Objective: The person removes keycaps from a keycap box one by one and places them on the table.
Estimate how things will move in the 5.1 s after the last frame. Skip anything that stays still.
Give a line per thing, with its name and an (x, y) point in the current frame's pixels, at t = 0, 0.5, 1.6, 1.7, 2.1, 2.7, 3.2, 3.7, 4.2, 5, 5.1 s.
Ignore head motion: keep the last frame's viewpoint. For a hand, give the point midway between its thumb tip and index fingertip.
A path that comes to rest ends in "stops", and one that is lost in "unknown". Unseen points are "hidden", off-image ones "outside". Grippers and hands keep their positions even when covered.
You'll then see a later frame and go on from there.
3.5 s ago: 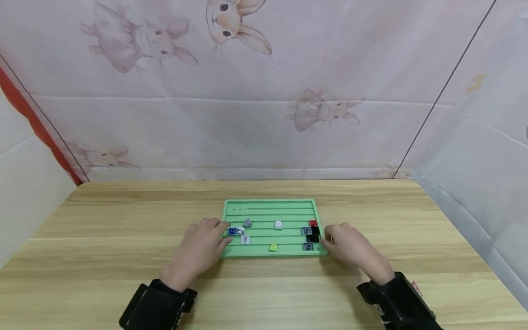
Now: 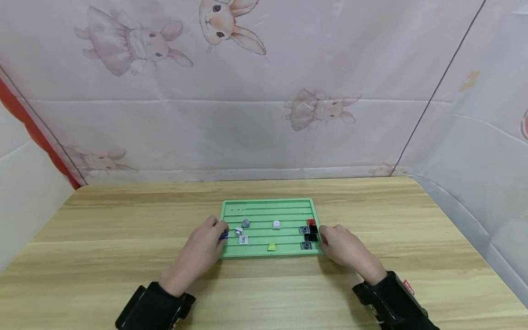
blue keycap: (224, 237) (218, 255) (219, 266) (220, 269) (222, 271) (221, 270) (222, 269) (221, 268) (221, 268) (221, 264) (220, 263)
left hand: (224, 237) (218, 256) (219, 272) (219, 274) (219, 275) (219, 273) (220, 270) (220, 269) (220, 270) (221, 265) (221, 265)

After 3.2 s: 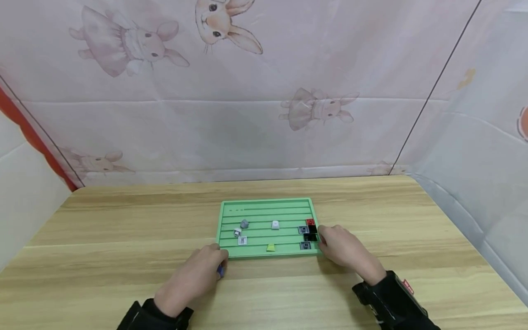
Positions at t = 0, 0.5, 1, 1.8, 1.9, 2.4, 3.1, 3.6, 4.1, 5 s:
left hand: (219, 271) (219, 270) (219, 271) (219, 266) (219, 266) (222, 262) (232, 247) (239, 239) (239, 232) (237, 232)

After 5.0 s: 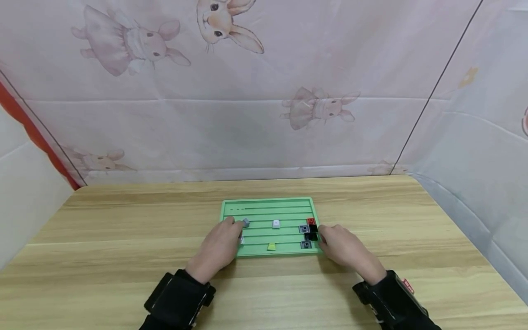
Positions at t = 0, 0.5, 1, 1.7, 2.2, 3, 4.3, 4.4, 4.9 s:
white keycap: (242, 240) (233, 245) (223, 252) (209, 246) (211, 247) (213, 249) (233, 269) stops
left hand: (237, 231) (225, 244) (217, 252) (211, 249) (216, 248) (219, 250) (231, 269) stops

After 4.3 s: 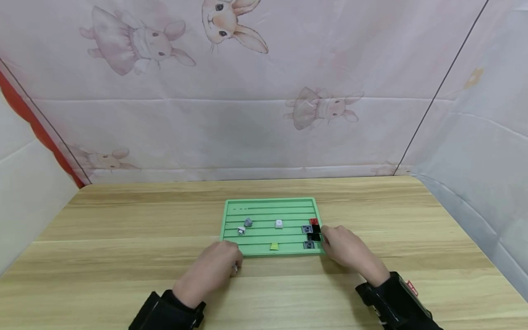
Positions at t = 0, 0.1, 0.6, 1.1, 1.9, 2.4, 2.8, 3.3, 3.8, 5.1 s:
left hand: (234, 268) (233, 268) (234, 267) (233, 263) (229, 260) (229, 261) (231, 262) (229, 256) (226, 243) (237, 238)

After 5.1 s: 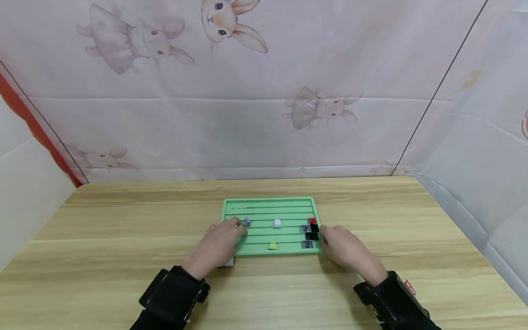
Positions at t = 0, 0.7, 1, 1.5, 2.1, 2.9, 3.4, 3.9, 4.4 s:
white keycap: (239, 227) hidden hidden hidden hidden (235, 255) (239, 260) (242, 266) (241, 268)
left hand: (236, 238) (234, 237) (234, 239) (235, 249) (233, 253) (235, 255) (239, 260) (241, 264) (239, 267)

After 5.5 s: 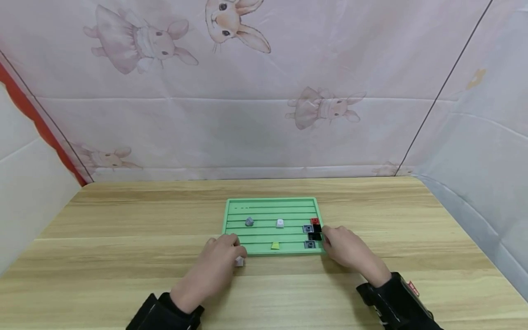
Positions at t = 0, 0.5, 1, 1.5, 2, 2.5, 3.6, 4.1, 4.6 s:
left hand: (238, 259) (231, 251) (230, 253) (232, 252) (236, 244) (243, 230) (248, 223) (245, 226) (243, 226)

